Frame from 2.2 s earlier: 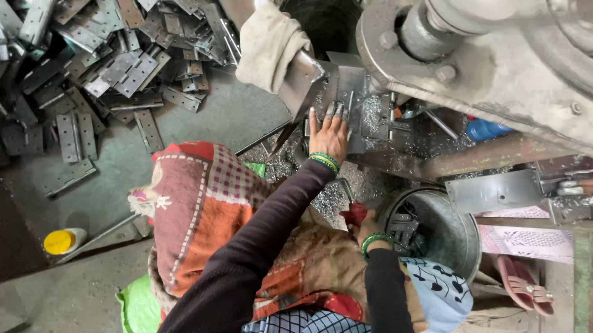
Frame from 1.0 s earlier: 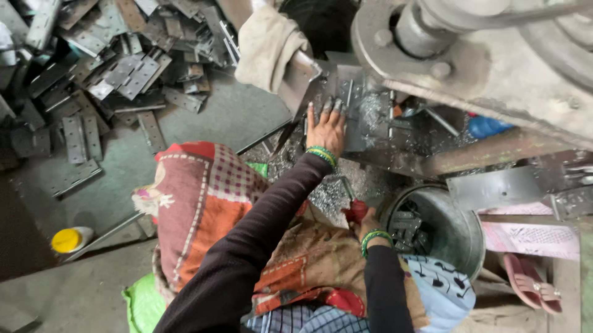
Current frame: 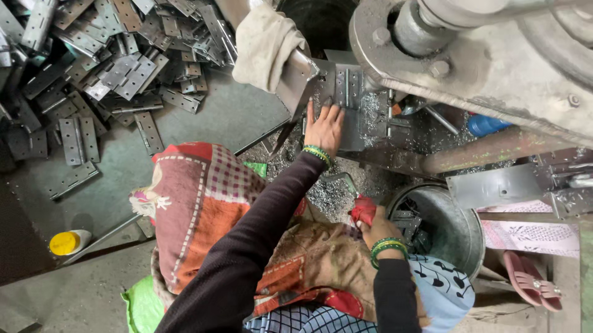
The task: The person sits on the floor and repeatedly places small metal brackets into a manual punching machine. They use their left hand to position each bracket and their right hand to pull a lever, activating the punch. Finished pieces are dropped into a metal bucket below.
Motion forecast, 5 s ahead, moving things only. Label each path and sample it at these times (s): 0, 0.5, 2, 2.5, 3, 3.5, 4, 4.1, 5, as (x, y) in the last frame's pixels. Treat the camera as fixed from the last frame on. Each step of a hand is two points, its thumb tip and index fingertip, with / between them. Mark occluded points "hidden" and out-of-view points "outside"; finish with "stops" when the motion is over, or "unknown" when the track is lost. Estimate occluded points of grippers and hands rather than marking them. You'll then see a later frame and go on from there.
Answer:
steel hinge: (182, 100) (182, 100) (237, 106) (261, 121) (263, 119) (270, 109) (281, 130) (302, 132) (320, 115)
left hand: (332, 126)/(340, 106) (321, 133)/(324, 120) (240, 105)/(219, 93) (261, 108)/(253, 96) (260, 108)/(240, 96) (274, 111)/(262, 101) (290, 134)/(282, 123) (309, 139)/(302, 123) (343, 144)/(326, 121)

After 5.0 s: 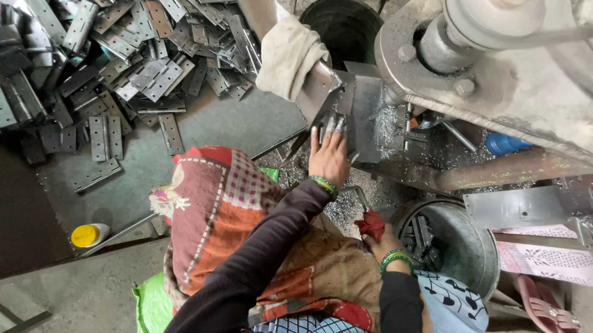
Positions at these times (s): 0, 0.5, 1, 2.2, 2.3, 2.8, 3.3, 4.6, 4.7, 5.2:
crank lever with red cloth-wrapped handle: (370, 224) (371, 224) (386, 207) (373, 221) (373, 220) (367, 222) stops
steel hinge: (335, 125) (356, 127) (363, 130) (356, 116) (359, 128) (361, 134) (355, 141) (369, 141) (362, 133) (351, 132)
left hand: (357, 155)/(341, 132) (360, 151)/(357, 127) (360, 161)/(355, 137) (361, 157)/(356, 126) (354, 169)/(358, 138) (359, 158)/(356, 140) (362, 172)/(363, 145) (341, 158)/(343, 158) (334, 152)/(336, 153) (327, 151)/(330, 155)
right hand: (365, 235)/(384, 225) (366, 233)/(386, 224) (378, 216)/(403, 207) (364, 232)/(387, 224) (364, 231)/(387, 225) (359, 234)/(378, 223) stops

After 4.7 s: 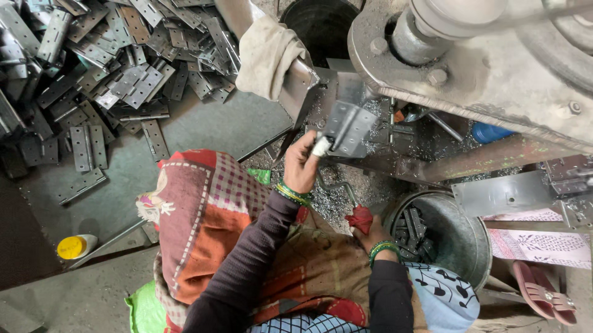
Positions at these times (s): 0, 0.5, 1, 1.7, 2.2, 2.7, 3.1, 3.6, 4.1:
steel hinge: (348, 129) (337, 129) (325, 133) (325, 136) (322, 144) (342, 143) (346, 129) stops
left hand: (322, 148)/(324, 150) (315, 149)/(318, 152) (309, 149)/(313, 154) (309, 152)/(316, 150) (309, 155)/(315, 151) (337, 177)/(331, 168) (352, 151)/(341, 133) (345, 146)/(342, 128) (344, 152)/(341, 134)

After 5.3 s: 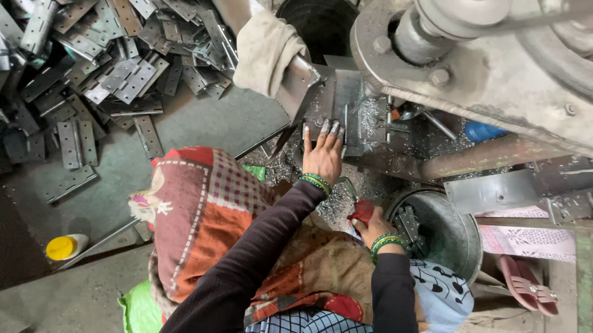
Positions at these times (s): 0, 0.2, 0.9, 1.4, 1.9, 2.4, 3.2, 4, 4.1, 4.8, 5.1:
steel hinge: (344, 124) (343, 124) (345, 115) (346, 107) (346, 106) (347, 104) (348, 95) (347, 129) (347, 136) (342, 93) (346, 103)
left hand: (336, 152)/(337, 135) (334, 152)/(336, 136) (339, 141)/(339, 125) (338, 132)/(339, 117) (339, 131)/(339, 114) (341, 129)/(341, 109) (340, 121)/(342, 104) (349, 163)/(340, 134) (338, 162)/(337, 143) (345, 113)/(345, 106) (359, 149)/(362, 120)
right hand: (357, 224)/(375, 208) (345, 223)/(359, 208) (347, 222)/(366, 209) (350, 221)/(370, 213) (355, 220)/(376, 211) (358, 220)/(379, 210) (355, 221)/(374, 212) (357, 223)/(378, 211) (357, 223)/(378, 213) (348, 227)/(369, 211) (349, 228)/(372, 210)

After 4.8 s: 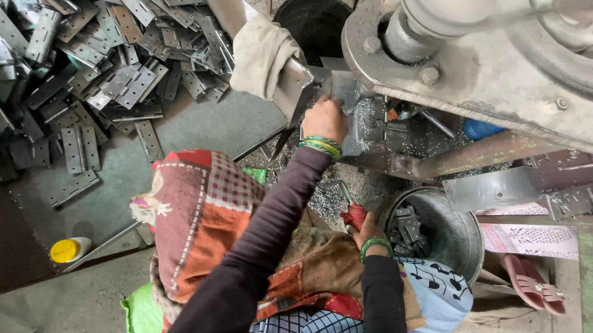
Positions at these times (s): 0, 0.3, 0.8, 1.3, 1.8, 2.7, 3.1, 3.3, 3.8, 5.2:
steel hinge: (339, 94) (343, 104) (324, 65) hidden hidden hidden hidden hidden hidden hidden
steel hinge: hidden hidden hidden hidden (212, 91) (234, 103) (252, 122) (254, 120) (257, 125) (346, 128)
steel hinge: hidden hidden hidden hidden (191, 81) (206, 93) (218, 103) stops
left hand: (342, 114)/(342, 106) (358, 149)/(360, 120) (340, 155)/(343, 142) (277, 130)/(272, 122) (231, 96)/(218, 79) (246, 107)/(215, 80) (267, 122)/(244, 101) (266, 123)/(246, 101) (262, 121)/(250, 110) (354, 153)/(338, 123)

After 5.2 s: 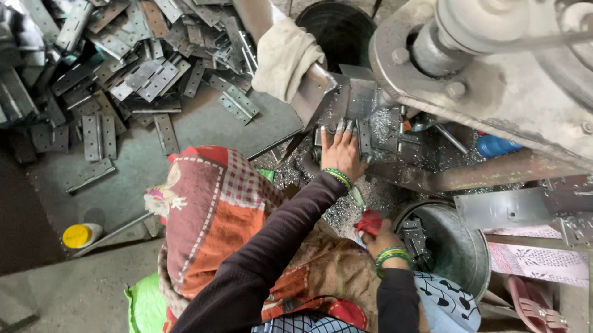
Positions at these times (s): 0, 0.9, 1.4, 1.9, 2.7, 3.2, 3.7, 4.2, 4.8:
steel hinge: (359, 137) (358, 133) (359, 132) (359, 124) (359, 120) (359, 113) (357, 113) (362, 104) (359, 117)
left hand: (365, 162)/(351, 131) (353, 160)/(351, 136) (348, 153)/(351, 132) (349, 145)/(352, 127) (348, 139)/(351, 124) (348, 132)/(353, 112) (350, 135)/(352, 118) (353, 125)/(357, 107) (363, 148)/(353, 122)
right hand: (361, 232)/(382, 223) (365, 230)/(386, 223) (363, 234)/(384, 222) (357, 232)/(377, 224) (365, 236)/(381, 224) (358, 238)/(374, 226) (353, 232)/(367, 222) (358, 234)/(374, 223) (366, 236)/(383, 227)

